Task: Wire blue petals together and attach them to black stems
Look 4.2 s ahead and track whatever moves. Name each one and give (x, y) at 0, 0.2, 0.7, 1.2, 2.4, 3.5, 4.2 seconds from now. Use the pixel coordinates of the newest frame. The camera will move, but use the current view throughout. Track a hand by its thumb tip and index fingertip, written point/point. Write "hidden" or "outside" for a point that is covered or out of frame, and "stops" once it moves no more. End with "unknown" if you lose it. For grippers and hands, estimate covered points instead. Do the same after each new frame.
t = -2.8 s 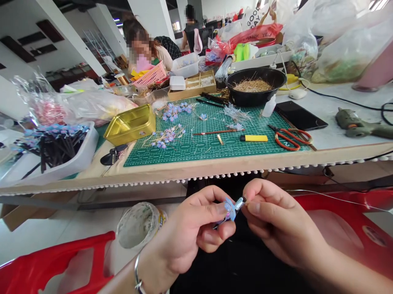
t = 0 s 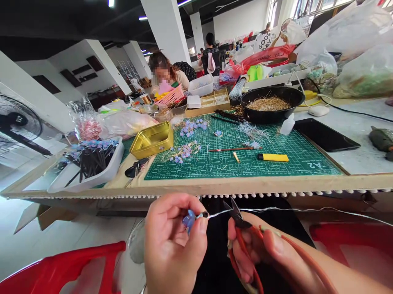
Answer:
black stem with blue flowers: (191, 220) (179, 223) (211, 221) (253, 229) (260, 246) (250, 240) (239, 236)
red-handled scissors: hidden (234, 236) (305, 160) (317, 157) stops
long pale blue thread: (295, 210) (264, 213) (277, 230) (277, 230) hidden hidden hidden
left hand: (202, 212)/(188, 199) (193, 216)/(177, 202) (220, 215)/(211, 202) (267, 231)/(254, 213) (265, 243)/(254, 219) (263, 242)/(249, 219) (252, 235)/(239, 215)

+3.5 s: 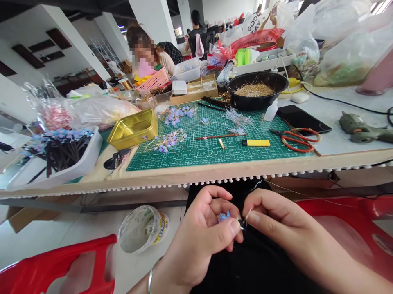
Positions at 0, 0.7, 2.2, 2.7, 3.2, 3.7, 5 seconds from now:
black stem with blue flowers: (228, 218) (217, 215) (219, 196) (222, 200) (225, 212) (223, 215) (210, 161)
left hand: (239, 218)/(228, 199) (229, 213)/(218, 196) (220, 180)/(216, 175) (224, 188)/(217, 183) (226, 195)/(221, 188) (225, 197)/(218, 190) (217, 177)/(218, 177)
right hand: (247, 213)/(248, 220) (246, 201)/(247, 213) (232, 207)/(227, 215) (230, 206)/(233, 221) (242, 221)/(236, 230) (249, 263)/(243, 263) (243, 254)/(250, 268)

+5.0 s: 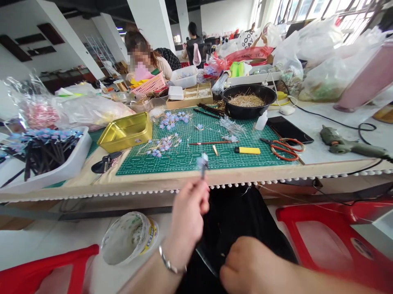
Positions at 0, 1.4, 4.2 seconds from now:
black stem with blue flowers: (203, 168) (232, 188) (230, 203)
red-handled scissors: (283, 148) (283, 148) (293, 197)
left hand: (210, 183)/(211, 184) (231, 194)/(234, 194) (221, 215)/(231, 220)
right hand: (234, 262)/(240, 276) (238, 187)/(238, 191) (265, 179)/(267, 172)

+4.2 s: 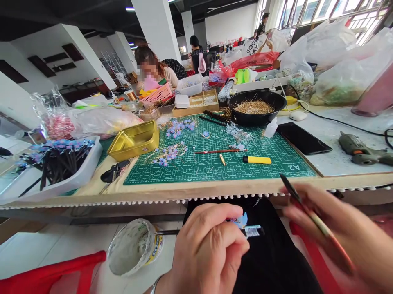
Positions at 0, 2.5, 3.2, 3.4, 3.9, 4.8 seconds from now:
black stem with blue flowers: (241, 227) (202, 227) (175, 214) (170, 216) (170, 226) (172, 231)
red-handled scissors: (313, 219) (262, 161) stops
yellow lighter: (257, 160) (257, 160) (247, 158) (214, 206) (195, 231) (202, 203)
left hand: (232, 240)/(243, 249) (164, 229)/(172, 226) (166, 239)/(178, 243) (159, 245)/(172, 249) (157, 256)/(171, 259) (157, 266)/(173, 279)
right hand: (278, 195)/(279, 186) (209, 224)/(220, 238) (238, 168)/(236, 164) (194, 201)/(199, 214) (177, 219)/(177, 240) (175, 207)/(179, 217)

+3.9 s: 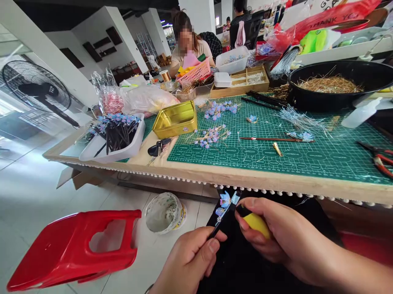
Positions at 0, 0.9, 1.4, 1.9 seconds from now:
black stem with blue flowers: (225, 209) (229, 215) (235, 219) (209, 207)
yellow lighter: (254, 221) (270, 195) (272, 230) (257, 215)
left hand: (218, 236)/(225, 240) (223, 246)/(231, 261) (227, 249)/(235, 264) (204, 232)/(211, 239)
right hand: (240, 205)/(246, 228) (257, 194)/(250, 204) (280, 223)/(262, 219) (242, 187)/(241, 224)

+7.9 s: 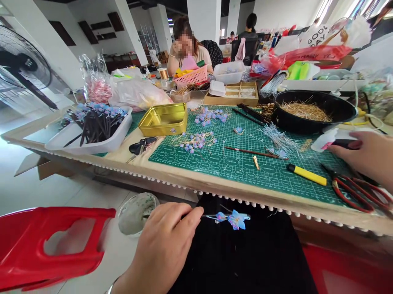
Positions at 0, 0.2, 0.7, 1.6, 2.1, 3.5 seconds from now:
black stem with blue flowers: (227, 219) (246, 229) (258, 256) outside outside (89, 124)
left hand: (189, 217)/(202, 211) (204, 223)/(215, 218) (218, 242)/(230, 242) (223, 266)/(231, 272) (230, 272)/(228, 285) (94, 116)/(93, 117)

